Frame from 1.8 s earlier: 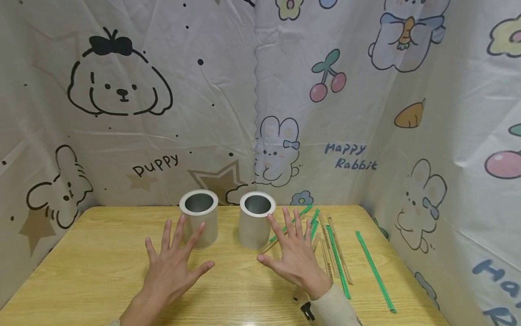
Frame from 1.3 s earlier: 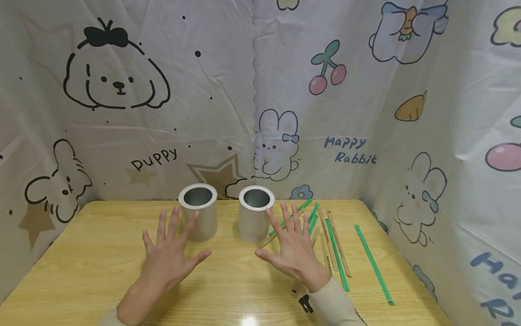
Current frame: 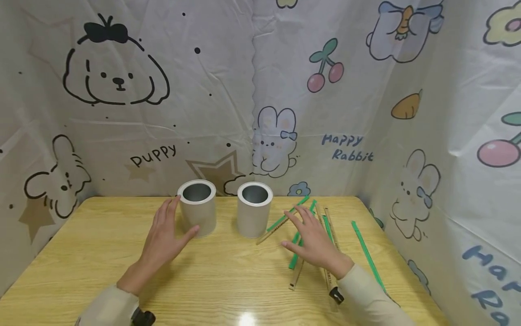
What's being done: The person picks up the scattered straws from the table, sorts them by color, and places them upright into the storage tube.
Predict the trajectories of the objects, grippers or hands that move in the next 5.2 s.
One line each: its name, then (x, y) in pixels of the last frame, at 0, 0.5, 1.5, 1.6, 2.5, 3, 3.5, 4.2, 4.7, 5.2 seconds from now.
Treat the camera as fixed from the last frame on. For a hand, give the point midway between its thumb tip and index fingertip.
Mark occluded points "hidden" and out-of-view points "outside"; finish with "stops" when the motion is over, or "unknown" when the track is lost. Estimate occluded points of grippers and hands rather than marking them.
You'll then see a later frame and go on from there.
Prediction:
green wrapped straw: (305, 223) (305, 223) (305, 223) (305, 223) (305, 221) (306, 221) (307, 222) (311, 224) (316, 206) (312, 190)
left hand: (191, 211) (191, 204) (190, 200) (189, 200) unknown
right hand: (283, 225) (288, 225) (299, 227) (299, 226) (298, 227) (299, 228) (299, 228) (299, 227) (303, 207) (301, 191)

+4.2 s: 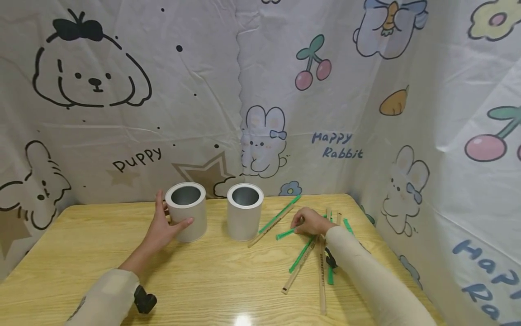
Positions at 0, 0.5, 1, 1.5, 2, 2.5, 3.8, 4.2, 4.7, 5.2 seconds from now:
green wrapped straw: (302, 227) (304, 209) (300, 193) (294, 183) (280, 160) (252, 139) (206, 165) (202, 178) (198, 198) (177, 203)
right hand: (292, 227) (295, 207) (292, 190) (287, 174) (278, 151) (255, 128) (212, 151) (205, 169) (202, 178) (231, 168)

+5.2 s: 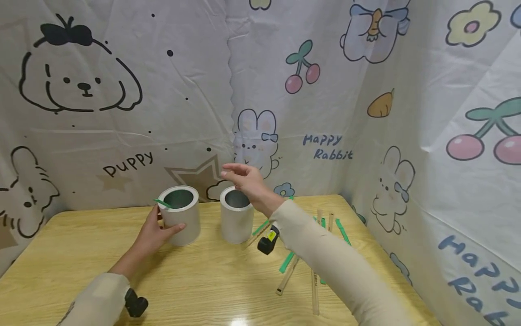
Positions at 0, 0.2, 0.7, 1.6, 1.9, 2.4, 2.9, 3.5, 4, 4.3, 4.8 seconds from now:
green wrapped straw: (296, 248) (296, 248) (296, 248) (296, 248) (296, 248) (299, 244) (297, 243) (296, 237) (294, 224) (289, 218) (275, 197)
right hand: (223, 171) (241, 173) (268, 185) (297, 221) (299, 232) (298, 236) (299, 237) (298, 232) (296, 222) (292, 217) (280, 200)

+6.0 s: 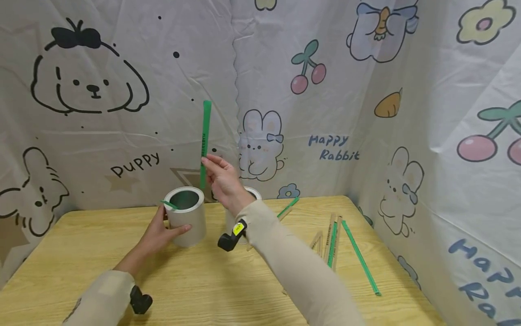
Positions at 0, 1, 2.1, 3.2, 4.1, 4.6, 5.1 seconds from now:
green wrapped straw: (205, 145) (176, 202) stops
green wrapped straw: (281, 214) (281, 214) (281, 214) (281, 214) (281, 222) (284, 222) (285, 223)
right hand: (207, 159) (190, 190) (242, 181) (268, 214) (272, 222) (275, 229) (276, 231)

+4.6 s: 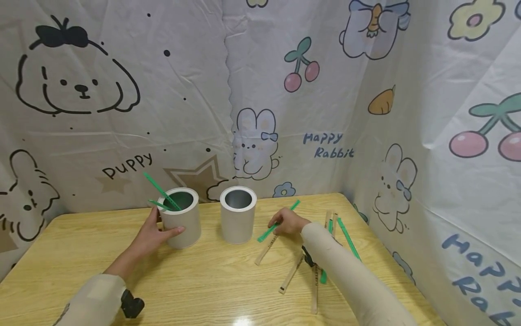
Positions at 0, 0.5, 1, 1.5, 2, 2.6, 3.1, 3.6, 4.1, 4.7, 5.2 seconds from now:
green wrapped straw: (279, 221) (281, 222) (283, 221) (287, 203) (281, 185) (252, 146) (211, 134) (192, 164) (188, 194) (167, 197) (167, 197)
right hand: (271, 228) (272, 230) (273, 226) (276, 202) (270, 181) (250, 136) (214, 122) (195, 148) (188, 183) (219, 185) (260, 193)

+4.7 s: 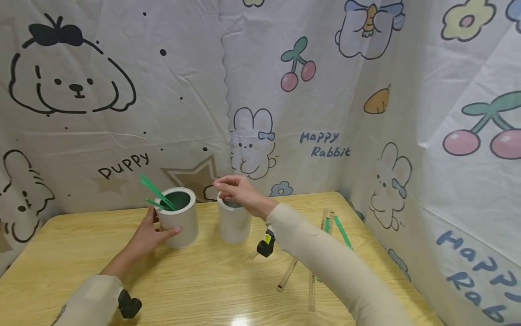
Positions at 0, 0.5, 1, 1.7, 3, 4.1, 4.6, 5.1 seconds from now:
green wrapped straw: (323, 250) (323, 250) (323, 250) (323, 250) (331, 245) (322, 219) (311, 199) (297, 178)
right hand: (216, 185) (257, 192) (296, 203) (323, 228) (328, 238) (317, 213) (309, 196) (294, 178)

